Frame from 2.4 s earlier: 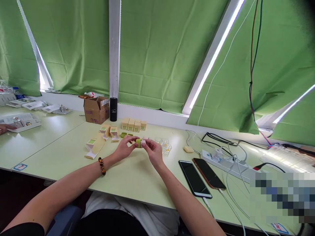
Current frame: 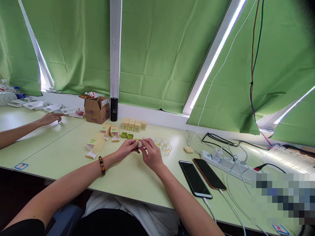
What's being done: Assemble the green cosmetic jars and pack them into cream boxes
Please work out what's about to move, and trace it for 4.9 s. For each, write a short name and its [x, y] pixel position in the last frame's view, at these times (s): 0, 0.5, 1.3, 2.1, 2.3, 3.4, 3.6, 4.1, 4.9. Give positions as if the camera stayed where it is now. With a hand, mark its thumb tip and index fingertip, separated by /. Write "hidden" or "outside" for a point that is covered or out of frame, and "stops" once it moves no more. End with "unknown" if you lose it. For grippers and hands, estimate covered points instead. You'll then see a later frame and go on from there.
green jar lid: [137, 142] [137, 142] [136, 141] [136, 143] [136, 143] [142, 144] [145, 141] [139, 144] [134, 137]
left hand: [140, 142]/[141, 147] [142, 145]/[142, 146] [139, 145]/[142, 138] [142, 146]/[140, 146] [141, 146]/[141, 146] [137, 139]/[144, 146] [137, 139]/[141, 141] [137, 147]/[143, 140] [138, 142]/[135, 135]
right hand: [142, 146]/[139, 141] [141, 148]/[139, 140] [140, 147]/[138, 141] [141, 147]/[139, 138] [140, 147]/[138, 139] [139, 148]/[140, 140] [143, 145]/[143, 136] [140, 145]/[143, 139] [170, 151]/[167, 149]

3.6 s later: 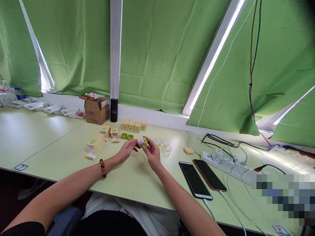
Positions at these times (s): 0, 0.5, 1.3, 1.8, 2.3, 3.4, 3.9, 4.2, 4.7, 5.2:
green jar lid: [145, 142] [140, 145] [134, 138] [132, 137] [133, 136] [133, 136] [135, 137] [137, 138] stops
white inner pot: [141, 141] hidden hidden hidden hidden [135, 139] [136, 140] [138, 142] stops
clear square jar: [167, 151] [167, 151] [164, 152] [143, 145] [156, 144] [144, 145] [139, 146] stops
left hand: [137, 140]/[141, 142] [137, 148]/[143, 141] [138, 143]/[135, 135] [134, 136]/[134, 138] [133, 136]/[134, 138] [133, 136]/[134, 138] [133, 138]/[135, 136] [134, 140]/[138, 136] [137, 142]/[139, 137] [136, 142]/[139, 136]
right hand: [143, 146]/[143, 137] [140, 146]/[143, 139] [170, 152]/[167, 149] [146, 144]/[146, 146] [159, 139]/[156, 144] [142, 147]/[142, 140] [138, 148]/[144, 140] [141, 145]/[145, 140] stops

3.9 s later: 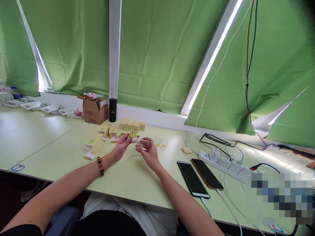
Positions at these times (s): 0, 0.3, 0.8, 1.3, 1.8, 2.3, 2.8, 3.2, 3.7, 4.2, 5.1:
green jar lid: [133, 136] [135, 138] [136, 140] [136, 140] [137, 141] [139, 141] [140, 140] [140, 141] [139, 142] [141, 140] [136, 143]
left hand: [131, 138]/[134, 136] [133, 140]/[137, 136] [135, 142]/[138, 137] [135, 142]/[138, 136] [136, 144]/[139, 137] [136, 143]/[137, 134] [140, 147]/[139, 139] [139, 145]/[138, 139] [139, 146]/[137, 140] [136, 142]/[137, 137] [138, 145]/[135, 137]
right hand: [137, 148]/[143, 140] [140, 145]/[143, 140] [141, 145]/[143, 140] [140, 145]/[142, 140] [141, 145]/[143, 140] [142, 144]/[144, 139] [141, 144]/[144, 138] [142, 144]/[143, 139] [136, 150]/[140, 139] [146, 143]/[146, 138] [145, 143]/[147, 141]

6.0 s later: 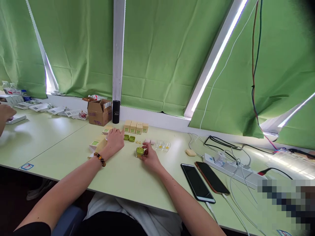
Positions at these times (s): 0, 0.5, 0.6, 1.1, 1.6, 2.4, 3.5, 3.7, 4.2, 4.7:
cream box with green label: [116, 130] [115, 133] [116, 133] [140, 130] [151, 138] [141, 145] [135, 140] [136, 140] [142, 140] [149, 141]
left hand: [124, 137]/[124, 135] [122, 141]/[121, 143] [121, 141]/[121, 143] [138, 147]/[144, 139] [140, 150]/[143, 143] [135, 148]/[140, 147] [137, 142]/[140, 136] [139, 144]/[141, 137] [141, 144]/[141, 139] [142, 153]/[143, 136]
right hand: [142, 157]/[142, 146] [148, 159]/[144, 143] [149, 156]/[146, 142] [147, 144]/[150, 135] [151, 142]/[156, 138] [150, 150]/[147, 147] [148, 145]/[146, 137] [146, 148]/[146, 136] [145, 145]/[146, 137] [148, 143]/[149, 136]

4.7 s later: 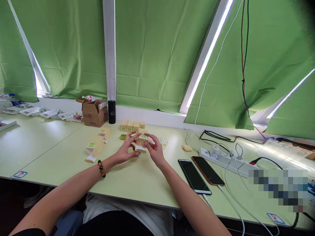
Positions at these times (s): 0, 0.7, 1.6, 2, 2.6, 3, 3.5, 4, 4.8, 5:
green jar lid: [137, 150] [137, 150] [137, 150] [137, 150] [137, 150] [138, 150] [140, 150] [149, 140] [145, 139] [143, 141]
clear square jar: [137, 154] [137, 154] [137, 154] [137, 154] [137, 154] [137, 154] [139, 154] [145, 141] [140, 140] [139, 141]
cream box with green label: [141, 141] [139, 138] [139, 135] [137, 132] [132, 135] [131, 144] [132, 150] [136, 149] [139, 153] [138, 154]
left hand: [140, 152]/[140, 135] [136, 142]/[136, 137] [137, 144]/[137, 137] [137, 143]/[132, 131] [131, 136]/[128, 132] [129, 143]/[128, 137] [130, 149]/[133, 143] [134, 151]/[135, 146] [137, 143]/[139, 143] [138, 144]/[139, 144]
right hand: [145, 141]/[145, 134] [141, 148]/[142, 136] [142, 145]/[143, 134] [142, 150]/[149, 133] [144, 148]/[142, 144] [140, 155]/[139, 146] [142, 155]/[140, 147] [149, 143]/[149, 137] [146, 145]/[146, 135] [145, 146]/[144, 136]

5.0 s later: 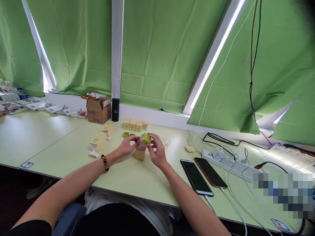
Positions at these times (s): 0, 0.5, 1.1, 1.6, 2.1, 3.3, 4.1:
green jar lid: [147, 138] [146, 140] [142, 146] [141, 148] [141, 149] [140, 150] hidden
clear square jar: [143, 138] [144, 143] [141, 149] hidden hidden hidden hidden
left hand: [141, 142]/[142, 142] [134, 145]/[141, 138] [135, 146]/[141, 138] [136, 146]/[142, 138] [136, 147]/[142, 139] [138, 145]/[137, 138] [139, 146]/[139, 144]
right hand: [148, 144]/[147, 135] [148, 146]/[146, 137] [145, 150]/[142, 146] [144, 146]/[142, 146] [143, 147]/[142, 147] [146, 145]/[148, 139] [146, 148]/[145, 143]

